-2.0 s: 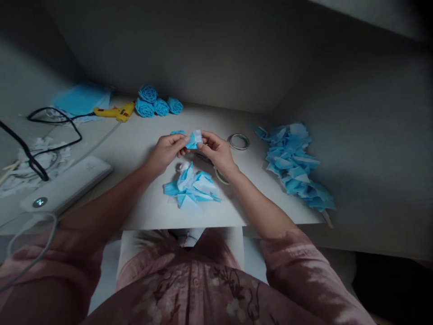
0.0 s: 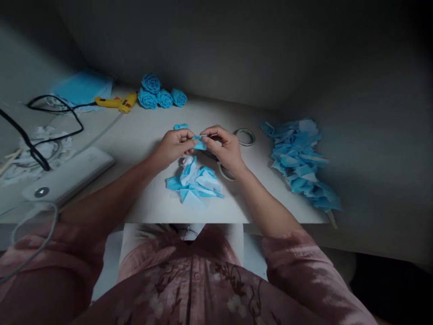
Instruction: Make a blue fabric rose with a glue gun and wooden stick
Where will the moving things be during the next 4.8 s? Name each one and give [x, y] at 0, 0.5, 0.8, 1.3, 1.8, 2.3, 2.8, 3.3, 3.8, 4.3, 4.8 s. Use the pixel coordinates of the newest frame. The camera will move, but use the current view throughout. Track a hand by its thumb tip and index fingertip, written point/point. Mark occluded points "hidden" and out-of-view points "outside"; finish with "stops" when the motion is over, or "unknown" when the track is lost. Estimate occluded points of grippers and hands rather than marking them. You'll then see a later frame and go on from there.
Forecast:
small folded blue fabric piece: [200, 143] [198, 141] [197, 141] [199, 138] [198, 140] [196, 134] [196, 136] [197, 138] [196, 139] [199, 136] [199, 136]
left hand: [201, 142]/[194, 144] [202, 139]/[192, 142] [201, 139]/[192, 141] [203, 136]/[193, 139] [202, 140]/[194, 140] [197, 133]/[192, 135] [200, 136]/[194, 137] [203, 137]/[194, 141] [200, 139]/[193, 141] [199, 126]/[193, 139] [202, 143]/[193, 145]
right hand: [200, 136]/[198, 138] [202, 138]/[196, 138] [202, 138]/[197, 136] [202, 136]/[197, 128] [200, 137]/[198, 128] [205, 132]/[205, 135] [201, 136]/[199, 139] [199, 136]/[203, 143] [200, 135]/[201, 143] [203, 133]/[206, 140] [203, 132]/[206, 140]

